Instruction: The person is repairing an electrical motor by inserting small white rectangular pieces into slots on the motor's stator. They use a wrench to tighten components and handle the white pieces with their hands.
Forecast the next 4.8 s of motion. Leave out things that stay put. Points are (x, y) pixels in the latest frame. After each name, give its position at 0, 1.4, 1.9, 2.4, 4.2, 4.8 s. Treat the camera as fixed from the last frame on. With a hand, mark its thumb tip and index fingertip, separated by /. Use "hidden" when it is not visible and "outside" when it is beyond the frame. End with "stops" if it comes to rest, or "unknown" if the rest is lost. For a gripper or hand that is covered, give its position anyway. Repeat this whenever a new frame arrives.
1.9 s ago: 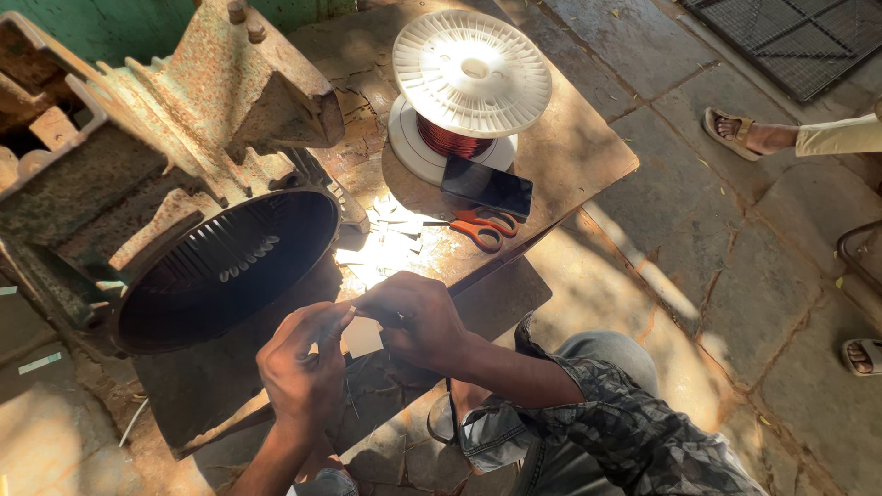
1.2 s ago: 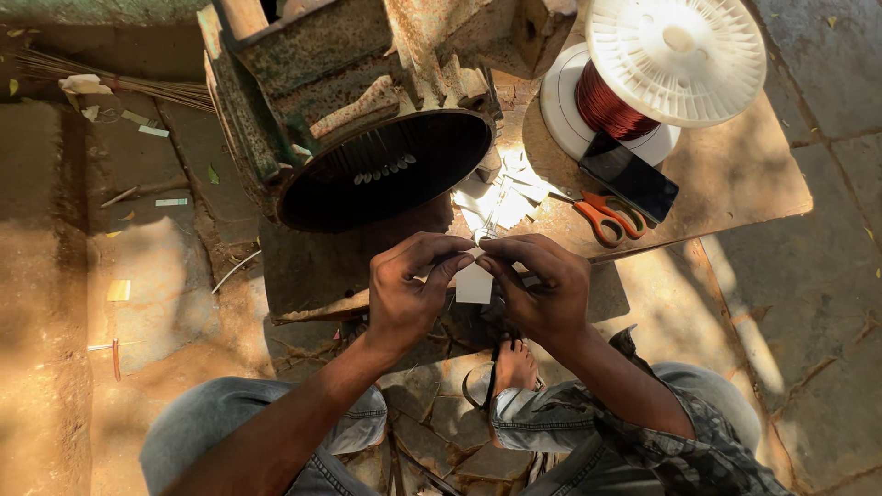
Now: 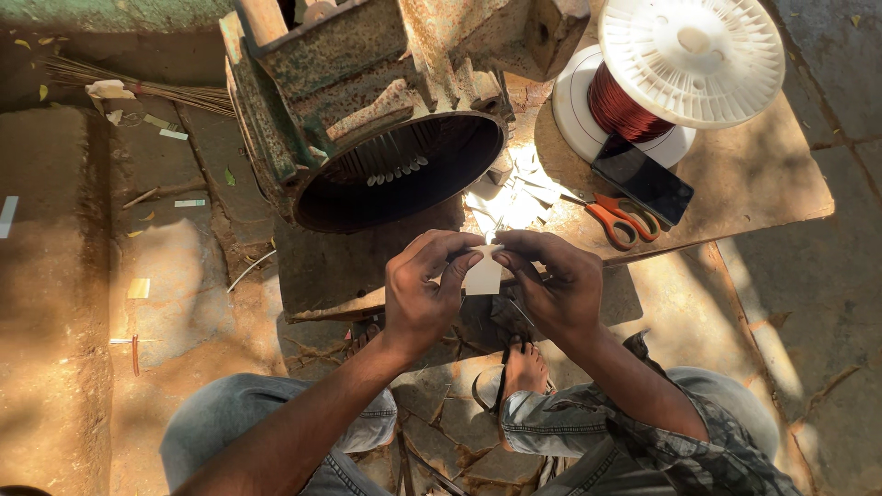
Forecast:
white rectangular insulation paper piece: (482, 271) (482, 273) (482, 274) (484, 266) (414, 262) (421, 284)
steel open-ended wrench: (503, 211) (503, 211) (503, 211) (503, 211) (527, 217) (494, 260)
left hand: (475, 253)/(477, 243) (474, 259)/(472, 255) (476, 263)/(474, 256) (474, 258)/(469, 254) (426, 264)/(398, 286) (421, 282)/(405, 305)
right hand: (501, 256)/(503, 236) (493, 261)/(492, 252) (497, 266)/(498, 252) (495, 260)/(495, 248) (523, 188)/(512, 197) (480, 256)/(483, 275)

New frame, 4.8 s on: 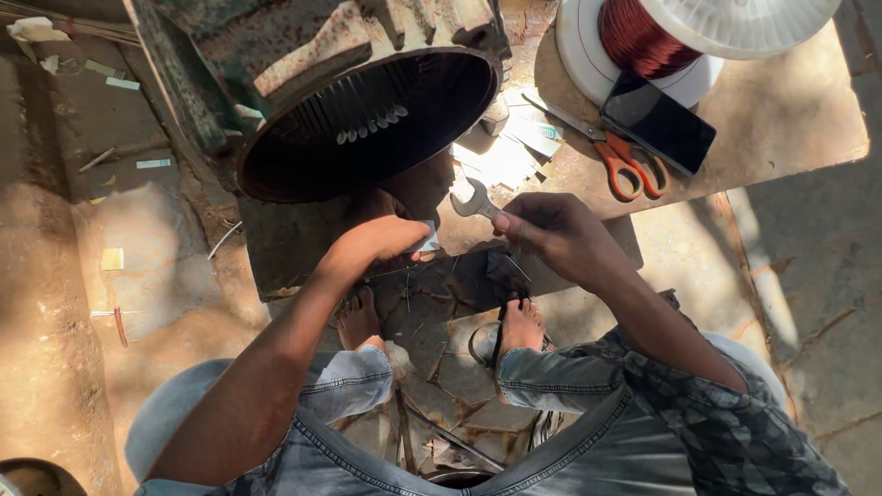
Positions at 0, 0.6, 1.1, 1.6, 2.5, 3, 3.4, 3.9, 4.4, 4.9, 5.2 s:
steel open-ended wrench: (513, 223) (503, 247) (500, 268) (495, 265) (491, 267) (491, 257) (487, 260) (486, 250) (500, 267) (487, 260) (492, 263)
left hand: (428, 237)/(411, 262) (442, 230)/(412, 243) (438, 235)/(409, 237) (440, 234)/(416, 261) (436, 232)/(408, 237) (427, 250)/(407, 250) (418, 253)/(405, 270) (413, 255)/(405, 263) (425, 251)/(409, 253) stops
right hand: (496, 217)/(499, 236) (456, 270)/(457, 246) (450, 283)/(454, 261) (446, 267)/(442, 246) (440, 279)/(447, 252) (437, 270)/(443, 248) (430, 260)/(441, 243) (428, 249)/(443, 239) (444, 262)/(445, 245) (441, 255)/(446, 245) (444, 262)/(447, 250)

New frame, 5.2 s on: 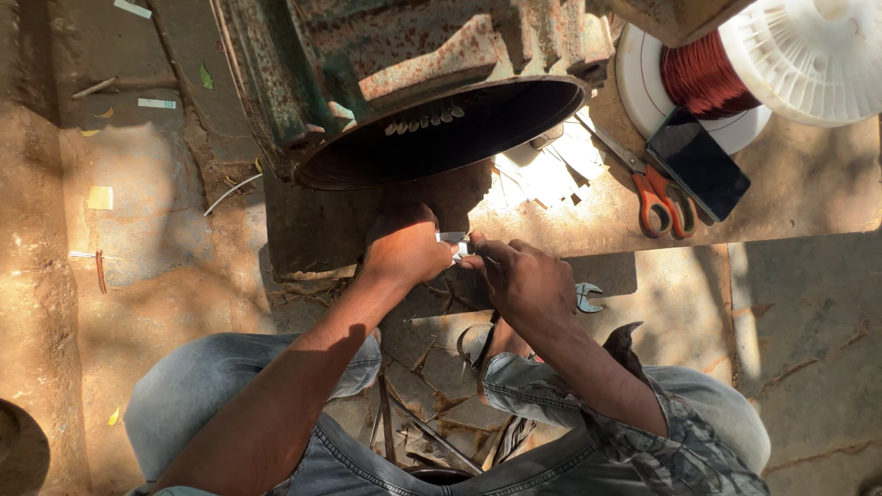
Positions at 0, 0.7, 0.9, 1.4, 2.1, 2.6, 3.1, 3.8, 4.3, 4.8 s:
white rectangular insulation paper piece: (453, 244) (458, 228) (455, 217) (465, 200) (447, 240) (453, 242) (453, 240) (443, 241) (445, 230) (449, 242)
steel open-ended wrench: (529, 277) (547, 272) (573, 257) (556, 267) (530, 280) (523, 276) (526, 276) (515, 273) (512, 255) (520, 277)
left hand: (453, 249)/(433, 242) (462, 237)/(433, 229) (464, 222)/(422, 239) (479, 213)/(477, 234) (457, 233)/(436, 231) (442, 242)/(428, 257) (457, 224)/(428, 226) (441, 245)/(411, 236) (423, 244)/(409, 228) (438, 241)/(417, 226)
right hand: (475, 264)/(478, 252) (491, 261)/(494, 241) (526, 234)/(527, 215) (501, 261)/(507, 238) (470, 278)/(476, 253) (459, 265)/(475, 254) (462, 279)/(472, 256) (451, 257)/(467, 246) stops

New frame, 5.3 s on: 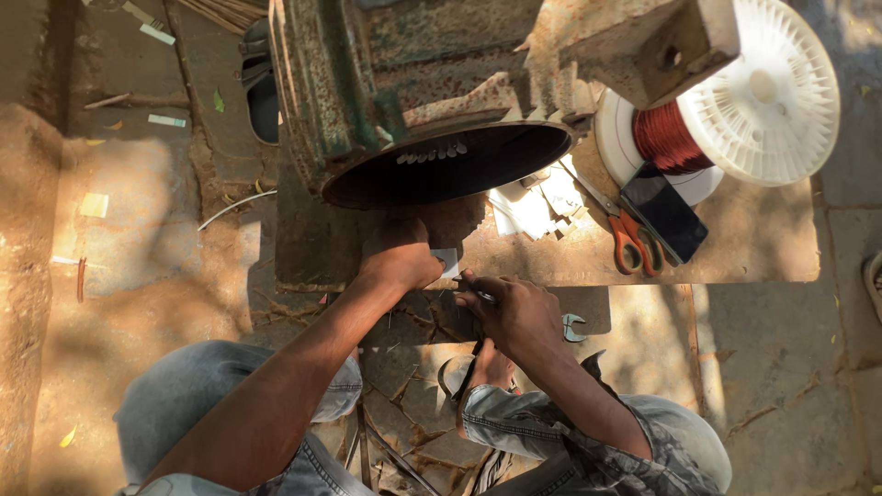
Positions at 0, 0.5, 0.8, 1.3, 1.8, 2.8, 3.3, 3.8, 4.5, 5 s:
white rectangular insulation paper piece: (444, 263) (445, 260) (442, 253) (461, 227) (454, 258) (452, 255) (501, 220) (511, 208) (502, 206) (503, 209)
steel open-ended wrench: (518, 306) (537, 195) (515, 208) stops
small flat blade tool: hidden hidden hidden hidden outside outside (613, 194) (585, 189) (590, 177) (583, 174)
left hand: (434, 261)/(415, 240) (439, 262)/(420, 263) (446, 257)/(415, 261) (468, 230)/(451, 232) (448, 261)/(448, 248) (443, 253)/(440, 245) (500, 226)/(496, 213) (523, 222)/(503, 211) (513, 218)/(490, 196) (515, 218)/(492, 195)
right hand: (460, 301)/(468, 281) (518, 237)/(506, 218) (513, 234)/(512, 198) (594, 47)/(605, 26) outside outside/(561, 2) (601, 208)/(602, 205) (582, 208)/(595, 186) (595, 194)/(604, 176) (591, 189)/(595, 166)

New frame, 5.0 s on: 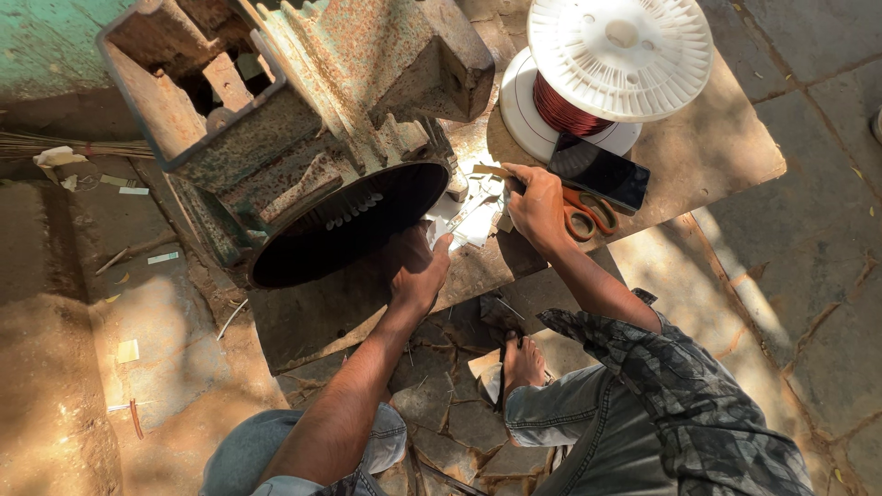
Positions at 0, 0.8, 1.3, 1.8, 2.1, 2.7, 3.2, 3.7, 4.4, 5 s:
white rectangular insulation paper piece: (437, 231) (437, 238) (422, 297) (423, 295) (430, 298) (396, 317) (330, 247) (331, 244) (320, 255) (393, 318)
left hand: (447, 235)/(426, 224) (444, 243)/(429, 252) (397, 295)/(390, 290) (411, 287)/(413, 279) (416, 300)/(422, 278) (389, 309)/(392, 297) (87, 278)/(114, 243) (108, 210)/(158, 175) (124, 198)/(171, 170) (366, 319)/(370, 294)
right hand: (508, 183)/(504, 162) (513, 187)/(515, 173) (448, 281)/(447, 268) (425, 314)/(414, 285) (425, 318)/(417, 294) (402, 329)/(400, 308) (334, 256)/(345, 248) (329, 247)/(337, 242) (332, 251)/(333, 235) (394, 292)/(383, 278)

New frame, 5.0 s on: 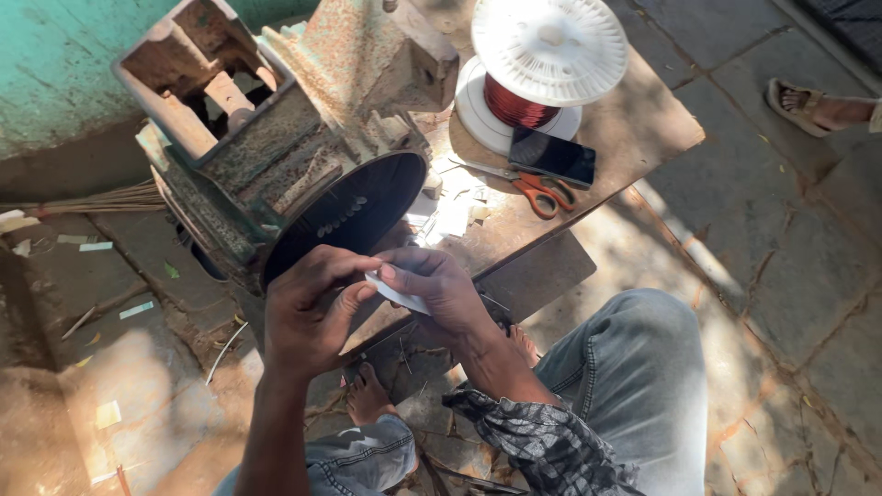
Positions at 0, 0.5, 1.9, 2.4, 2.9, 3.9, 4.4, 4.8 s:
white rectangular insulation paper piece: (397, 292) (368, 277) (314, 245) (312, 245) hidden hidden (314, 243) (317, 243)
left hand: (374, 290)/(373, 266) (357, 273)/(356, 274) (140, 217)/(157, 187) (143, 218)/(156, 191) (148, 219)/(162, 192) (151, 214)/(169, 188) (112, 217)/(141, 188) (149, 185)/(193, 175)
right hand: (392, 273)/(379, 265) (377, 292)/(372, 270) (315, 253)/(318, 250) (312, 257)/(316, 250) (311, 260)/(320, 252) (314, 251)/(318, 252) (321, 253)/(324, 249) (320, 251)/(329, 251)

